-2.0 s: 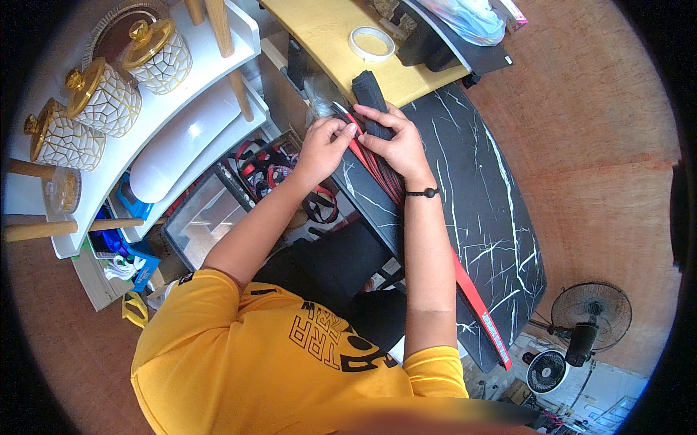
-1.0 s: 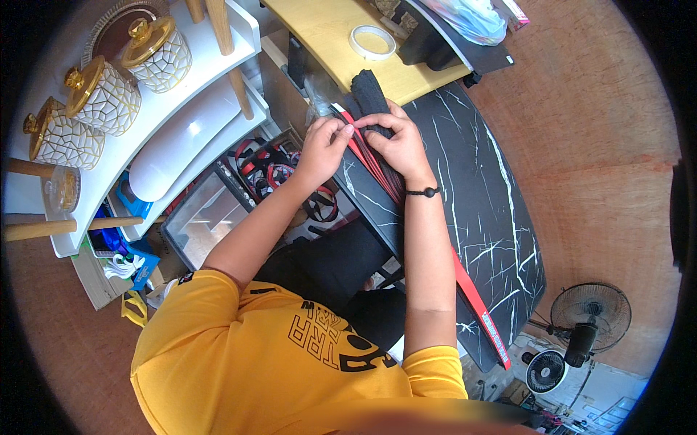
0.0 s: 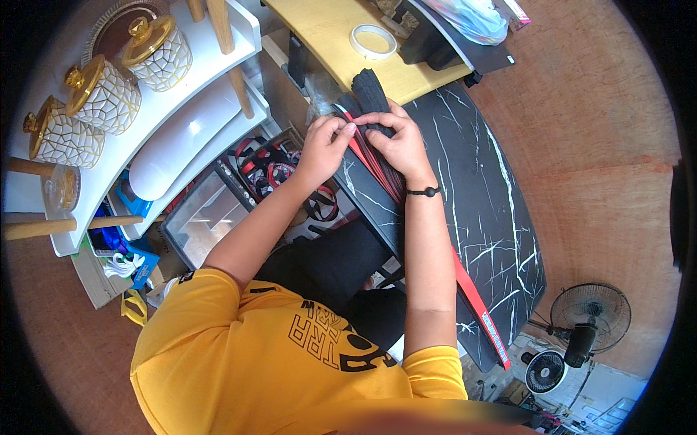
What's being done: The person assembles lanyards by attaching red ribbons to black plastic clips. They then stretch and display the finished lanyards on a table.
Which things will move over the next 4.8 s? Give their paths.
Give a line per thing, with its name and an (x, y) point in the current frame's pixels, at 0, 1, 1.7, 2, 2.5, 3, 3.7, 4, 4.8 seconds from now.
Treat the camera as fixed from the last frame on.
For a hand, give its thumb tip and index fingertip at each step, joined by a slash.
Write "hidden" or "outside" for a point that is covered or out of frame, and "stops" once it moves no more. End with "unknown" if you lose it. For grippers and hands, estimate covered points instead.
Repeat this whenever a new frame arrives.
left hand: (352, 128)/(346, 133) (353, 125)/(346, 130) (353, 126)/(346, 131) (352, 127)/(347, 132) (352, 126)/(347, 131) (352, 126)/(347, 130) (353, 127)/(348, 130) (353, 128)/(349, 130) (332, 149)/(340, 123)

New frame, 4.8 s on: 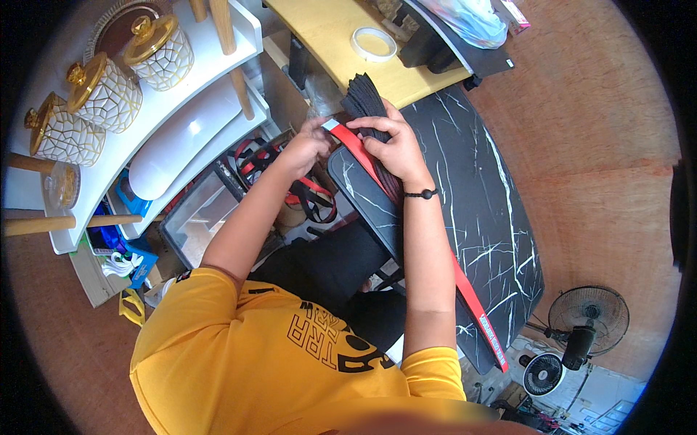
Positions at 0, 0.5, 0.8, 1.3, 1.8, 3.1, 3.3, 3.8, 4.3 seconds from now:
left hand: (332, 151)/(340, 125) (344, 134)/(350, 117) (350, 127)/(354, 118) stops

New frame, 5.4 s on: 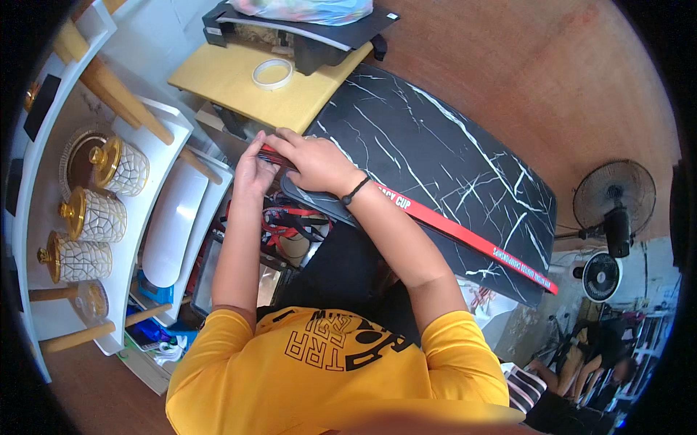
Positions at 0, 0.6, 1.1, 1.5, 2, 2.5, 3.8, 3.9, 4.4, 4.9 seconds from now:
thick stack of red and black lanyard ribbons: (416, 212) (418, 206) (434, 198) (451, 216) stops
thin bunch of red and black lanyard ribbons: hidden hidden outside outside outside outside outside outside (460, 326) (431, 322)
left hand: (260, 134)/(263, 131) (244, 124)/(257, 126) (258, 108)/(276, 104) (320, 84)/(340, 79) (447, 207)/(466, 196) (464, 286)/(486, 280) (446, 433)/(445, 422) outside/(465, 426) (490, 286)/(514, 263) (412, 200)/(443, 179)
right hand: (296, 171)/(276, 140) (317, 166)/(310, 154) (328, 181)/(340, 155) (532, 369)/(543, 359) outside outside outside outside (453, 359)/(463, 352) (420, 345)/(433, 343)

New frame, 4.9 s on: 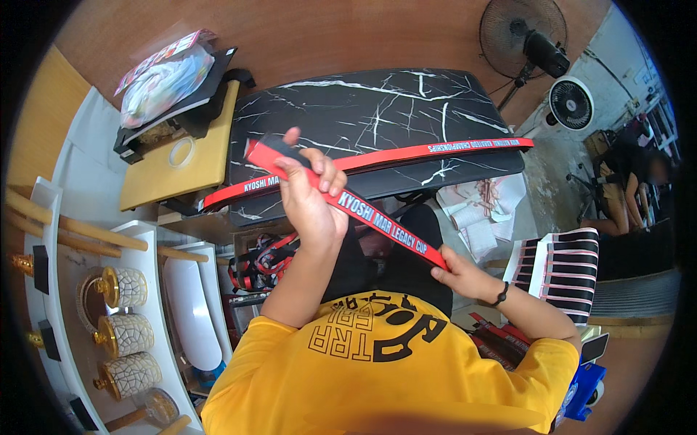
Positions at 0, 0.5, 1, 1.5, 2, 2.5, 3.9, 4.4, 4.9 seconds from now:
thin bunch of red and black lanyard ribbons: (419, 247) (391, 259) (381, 258) (379, 258) (372, 251) (375, 250) (429, 283) stops
left hand: (278, 159)/(297, 129) (284, 161)/(321, 137) (321, 169)/(321, 151) (355, 194)/(352, 182) (362, 203)/(360, 188) (373, 207)/(371, 191) (445, 258)/(448, 258) stops
right hand: (429, 274)/(441, 264) (388, 250)/(375, 216) (358, 228)/(366, 213) (362, 203)/(365, 179) (373, 222)/(368, 212) (380, 222)/(375, 213) (562, 380)/(567, 373) (560, 376)/(566, 369) (561, 378)/(571, 367)

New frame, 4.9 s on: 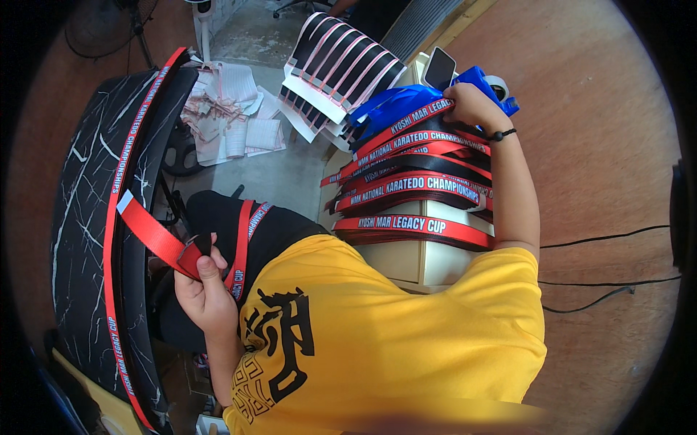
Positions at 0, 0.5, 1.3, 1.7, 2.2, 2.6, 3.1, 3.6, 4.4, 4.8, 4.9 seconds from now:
thin bunch of red and black lanyard ribbons: (241, 253) (243, 254) (245, 255) (246, 256) (251, 255) stops
medium bunch of red and black lanyard ribbons: (442, 107) (451, 123) (460, 116) (458, 121) (453, 153) (449, 156) (455, 159) (463, 125) (449, 132) (451, 121) (451, 123)
left hand: (201, 255)/(207, 238) (206, 253)/(211, 236) (209, 252)/(215, 236) (210, 252)/(217, 236) (219, 251)/(226, 234) (222, 253)/(229, 236) stops
right hand: (450, 121)/(445, 104) (459, 152)/(450, 128) (459, 136)/(461, 124) (454, 141)/(449, 123) (458, 171)/(455, 147) (459, 171)/(455, 149) (462, 170)/(454, 149) (461, 143)/(453, 119) (456, 147)/(448, 133) (452, 131)/(445, 111) (453, 134)/(448, 116)

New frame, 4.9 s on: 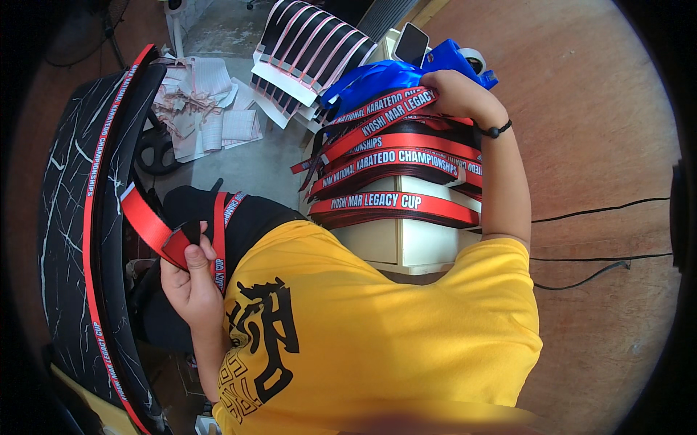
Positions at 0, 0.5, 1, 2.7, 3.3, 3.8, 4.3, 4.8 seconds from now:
thin bunch of red and black lanyard ribbons: (219, 248) (218, 248) (219, 248) (182, 263) (111, 393) (154, 277) (205, 384) (239, 279)
medium bunch of red and black lanyard ribbons: (425, 97) (422, 102) (452, 96) outside (73, 263) (120, 306) (169, 302) (219, 269)
left hand: (189, 244)/(196, 224) (190, 246)/(196, 225) (193, 242)/(200, 224) (148, 294)/(166, 269) (63, 371)/(39, 256) unknown
right hand: (427, 107)/(421, 90) (432, 121)/(427, 100) (456, 110)/(456, 102) unknown

